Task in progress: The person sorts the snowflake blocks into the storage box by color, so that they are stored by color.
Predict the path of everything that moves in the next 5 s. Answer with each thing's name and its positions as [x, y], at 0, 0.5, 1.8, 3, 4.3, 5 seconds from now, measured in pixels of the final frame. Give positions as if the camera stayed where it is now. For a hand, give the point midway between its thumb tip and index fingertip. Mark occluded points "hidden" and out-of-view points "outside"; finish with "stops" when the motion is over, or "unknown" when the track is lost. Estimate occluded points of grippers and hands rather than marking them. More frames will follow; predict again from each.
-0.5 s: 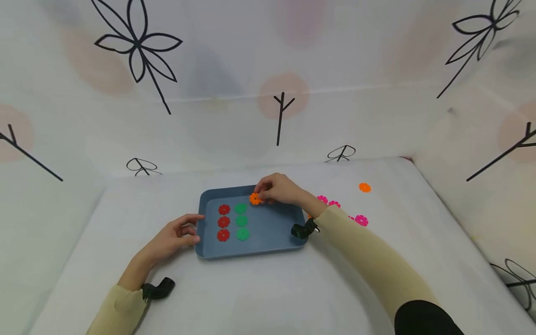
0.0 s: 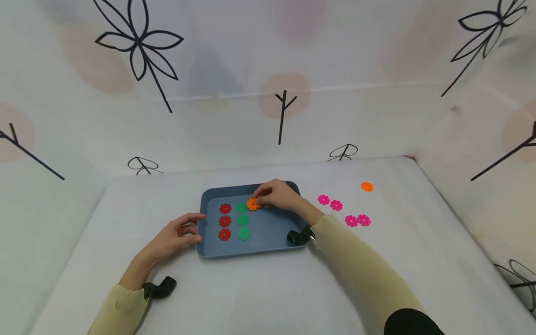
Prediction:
right hand: [262, 201] [263, 202] [262, 207] [306, 174] [378, 186] [376, 187]

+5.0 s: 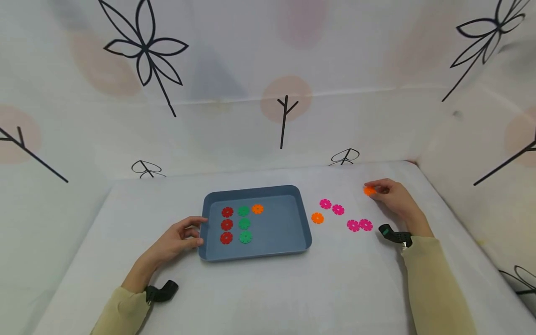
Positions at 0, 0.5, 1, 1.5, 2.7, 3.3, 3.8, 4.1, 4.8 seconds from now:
orange snowflake block: [369, 190] [372, 190] [372, 188] [371, 187] [305, 192] [270, 210] [261, 221] stops
right hand: [378, 191] [378, 192] [383, 184] [384, 184] [316, 190] [278, 207] [270, 218] [269, 218] [284, 204]

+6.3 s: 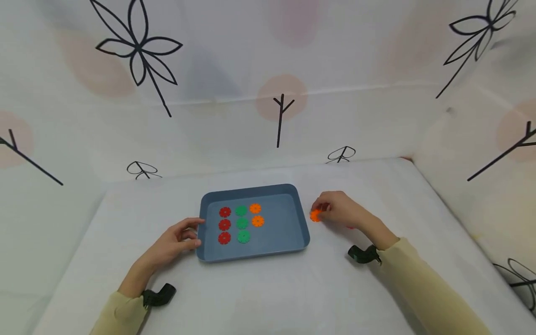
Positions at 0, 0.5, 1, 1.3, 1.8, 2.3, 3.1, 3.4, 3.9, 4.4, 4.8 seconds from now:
orange snowflake block: [316, 215] [318, 213] [311, 204] [302, 202] [280, 210] [261, 221] [258, 233] [258, 232] [261, 235] stops
right hand: [324, 215] [328, 211] [321, 202] [312, 200] [288, 207] [268, 217] [266, 227] [266, 227] [266, 230] [268, 220] [296, 189]

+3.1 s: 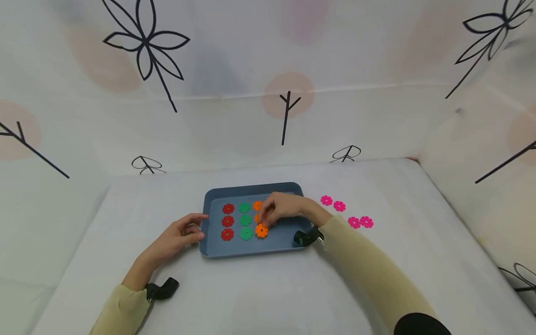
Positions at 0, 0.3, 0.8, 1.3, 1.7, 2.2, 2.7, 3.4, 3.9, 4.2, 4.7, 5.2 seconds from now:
pink snowflake block: [327, 200] [327, 200] [327, 200] [327, 200] [327, 200] [327, 200] [327, 200] [327, 200] [331, 192] [323, 186] [292, 190] [271, 199]
right hand: [270, 225] [270, 225] [270, 228] [272, 218] [301, 187] [334, 188] [337, 195] [337, 199] [340, 190] [331, 184] [300, 189] [277, 197]

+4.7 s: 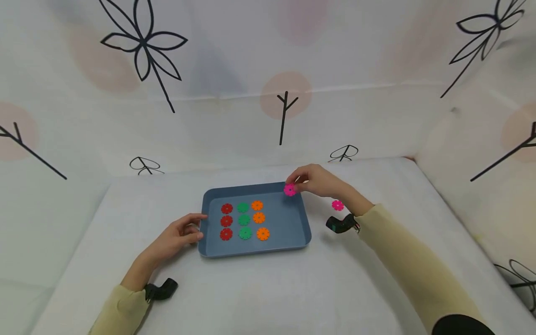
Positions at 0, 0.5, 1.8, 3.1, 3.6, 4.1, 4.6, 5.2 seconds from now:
pink snowflake block: [290, 190] [269, 198] [271, 202] [269, 199] stops
right hand: [298, 188] [276, 196] [277, 198] [276, 199] [311, 183] [347, 196] [346, 205] [347, 201]

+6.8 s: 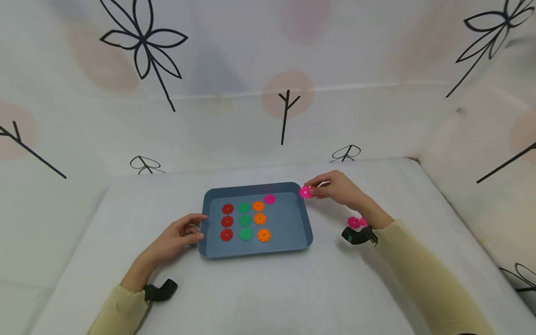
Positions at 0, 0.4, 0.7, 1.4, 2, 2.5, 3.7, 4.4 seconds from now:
pink snowflake block: [306, 192] [283, 201] [270, 201] [272, 209] stops
right hand: [315, 189] [290, 197] [277, 197] [278, 204] [278, 208] [278, 210] [369, 208] [375, 220]

